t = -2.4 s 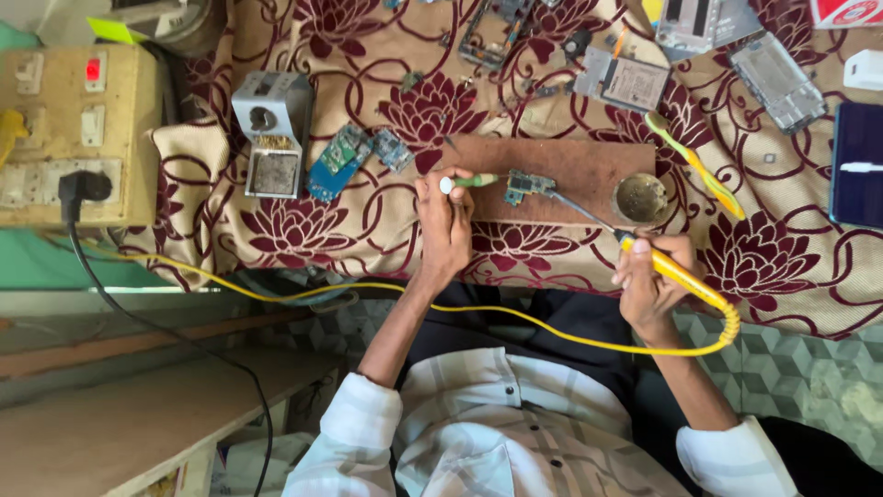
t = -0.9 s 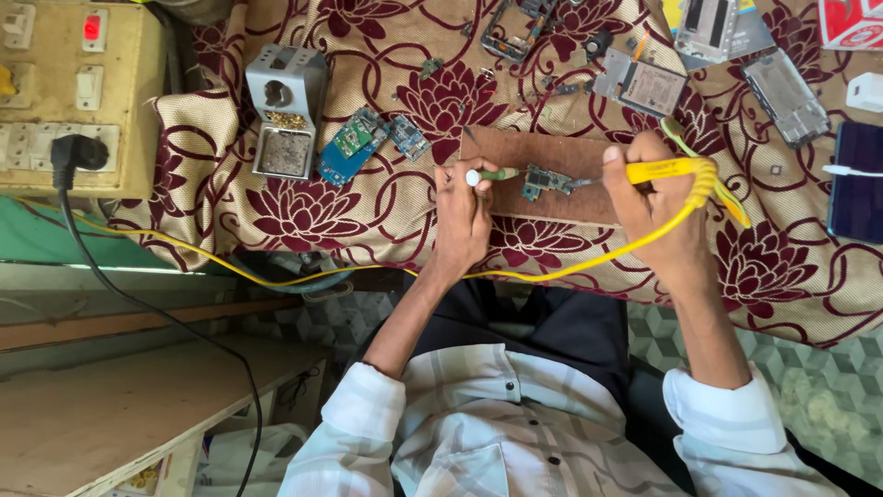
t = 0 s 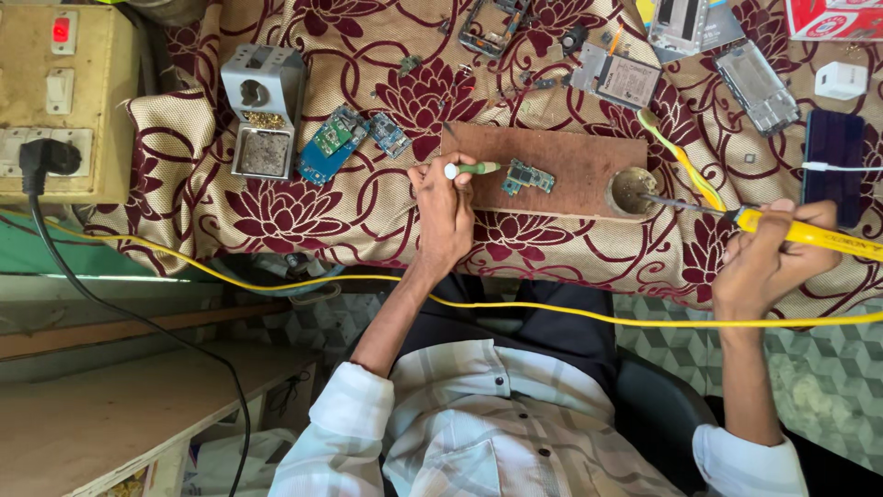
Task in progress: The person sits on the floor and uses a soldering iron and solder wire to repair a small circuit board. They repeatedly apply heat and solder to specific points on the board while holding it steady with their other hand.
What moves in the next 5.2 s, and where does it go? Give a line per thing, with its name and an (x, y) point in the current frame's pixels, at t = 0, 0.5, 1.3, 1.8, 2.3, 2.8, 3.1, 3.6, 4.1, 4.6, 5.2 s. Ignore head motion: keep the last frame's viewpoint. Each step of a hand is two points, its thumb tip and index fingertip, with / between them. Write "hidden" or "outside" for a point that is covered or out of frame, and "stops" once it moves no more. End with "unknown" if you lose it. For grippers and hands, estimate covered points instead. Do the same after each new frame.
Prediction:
yellow soldering iron: (780, 226) (756, 220) (641, 252) (644, 247) (640, 244) (644, 245) (637, 251) (637, 221) (636, 181) (643, 181) (621, 203)
right hand: (779, 204)/(772, 229) (750, 205)/(747, 234) (625, 253)/(634, 231) (641, 244)/(632, 220) (640, 243)/(630, 224) (639, 240)/(633, 225) (631, 241)/(628, 229) (628, 202)/(627, 215) (621, 165)/(630, 201) (613, 153)/(620, 192) (614, 179)/(619, 203)

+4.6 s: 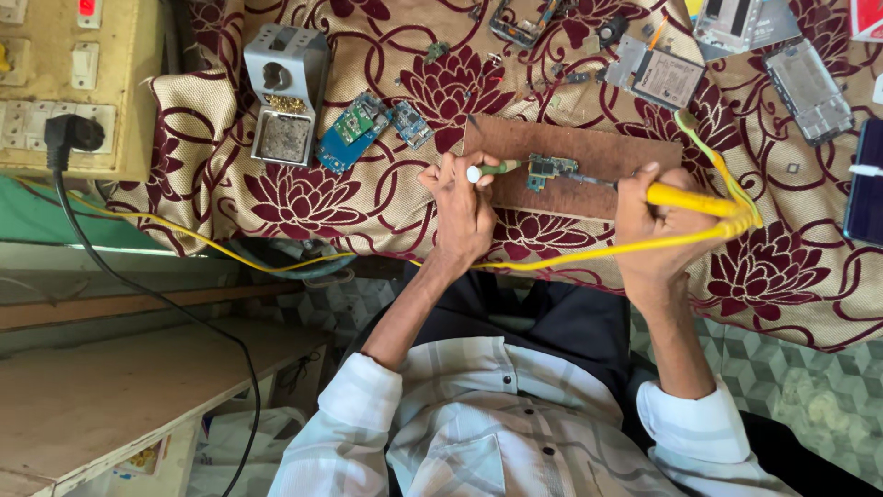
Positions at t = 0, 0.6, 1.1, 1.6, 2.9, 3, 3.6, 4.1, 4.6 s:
yellow soldering iron: (673, 197) (647, 218) (675, 250) (675, 251) (655, 230) (656, 216) (656, 144) (672, 143) (805, 290)
left hand: (482, 184)/(489, 166) (478, 185)/(486, 164) (480, 181)/(485, 165) (479, 182)/(481, 169) (477, 187)/(485, 165) (477, 185)/(486, 163) (476, 184)/(485, 159) (477, 183)/(484, 157) (462, 162)/(476, 155)
right hand: (644, 165)/(648, 207) (642, 192)/(644, 217) (701, 246)/(684, 239) (693, 243)/(679, 245) (658, 215)/(660, 234) (655, 193)/(658, 222) (630, 137)/(647, 163) (649, 134)/(664, 166) (839, 298)/(787, 295)

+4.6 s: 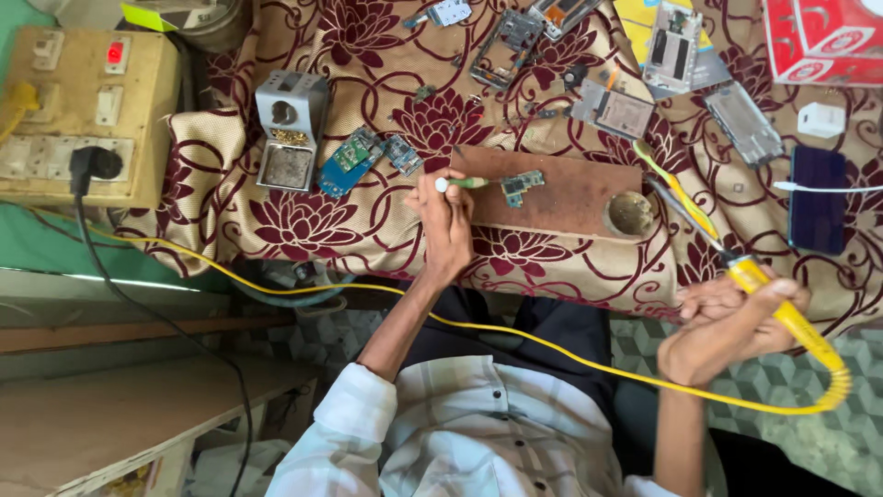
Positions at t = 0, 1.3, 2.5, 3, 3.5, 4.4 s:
yellow soldering iron: (759, 283) (743, 286) (633, 263) (638, 262) (634, 269) (640, 269)
green tool with white cap: (465, 184) (489, 176) (480, 181) (472, 196) (491, 179) (487, 192)
left hand: (448, 184)/(461, 178) (472, 173)/(489, 165) (461, 178)/(474, 169) (454, 193)/(463, 188) (480, 185)/(491, 175) (474, 195)/(485, 186)
right hand: (786, 287)/(746, 290) (757, 278)/(735, 277) (622, 260)/(632, 244) (640, 266)/(635, 246) (637, 277)/(632, 255) (644, 278)/(636, 255)

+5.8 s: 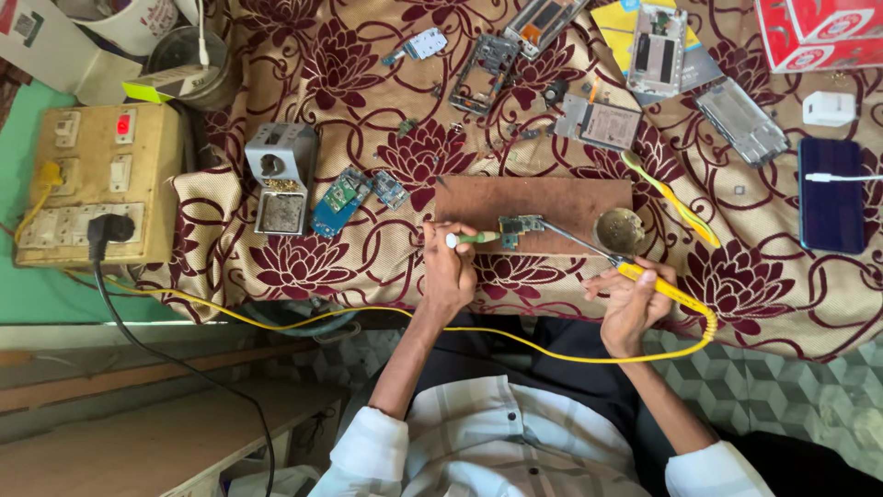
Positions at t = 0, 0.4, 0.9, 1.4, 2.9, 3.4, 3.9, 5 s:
right hand: (652, 276)/(640, 264) (647, 276)/(635, 264) (642, 276)/(633, 261) (641, 270)/(633, 263) (657, 270)/(644, 259) (642, 265)/(634, 256) stops

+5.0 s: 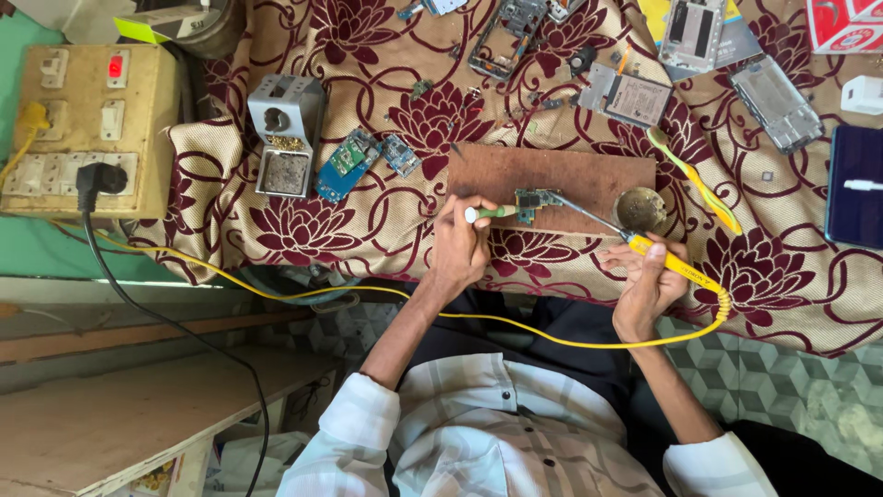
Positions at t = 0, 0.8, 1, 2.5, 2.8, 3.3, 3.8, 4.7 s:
yellow soldering iron: (654, 251) (652, 253) (653, 254) (656, 261) (654, 253) (646, 214) (620, 204) (731, 276)
right hand: (658, 248)/(647, 237) (656, 249)/(646, 239) (656, 249)/(646, 239) (662, 254)/(655, 253) (659, 242)/(659, 251) (644, 198)/(648, 229) (604, 193)/(613, 216) (733, 265)/(731, 272)

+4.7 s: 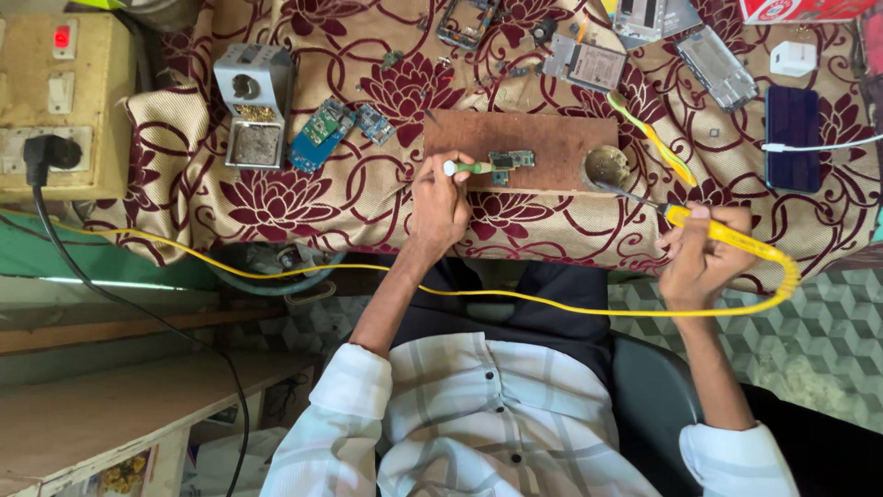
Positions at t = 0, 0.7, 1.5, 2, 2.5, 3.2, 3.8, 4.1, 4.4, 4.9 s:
yellow soldering iron: (695, 222) (648, 227) (612, 233) (604, 223) (604, 242) (603, 238) (602, 233) (602, 233) (608, 233) (615, 226)
green tool with white cap: (470, 167) (464, 166) (440, 153) (460, 170) (464, 174) (468, 155) (450, 165) (465, 177) (463, 177) (472, 195)
left hand: (456, 176)/(462, 162) (449, 173)/(457, 158) (431, 156)/(435, 149) (452, 174)/(455, 165) (458, 181)/(464, 165) (456, 163)/(461, 146) (439, 166)/(445, 158) (457, 177)/(461, 167) (455, 178)/(458, 170) (465, 200)/(468, 191)
right hand: (696, 211)/(695, 219) (646, 229)/(657, 213) (616, 235)/(610, 214) (602, 222)/(601, 205) (610, 244)/(605, 225) (600, 240)/(599, 224) (599, 235)/(598, 216) (600, 241)/(601, 217) (610, 238)/(606, 215) (615, 230)/(613, 213)

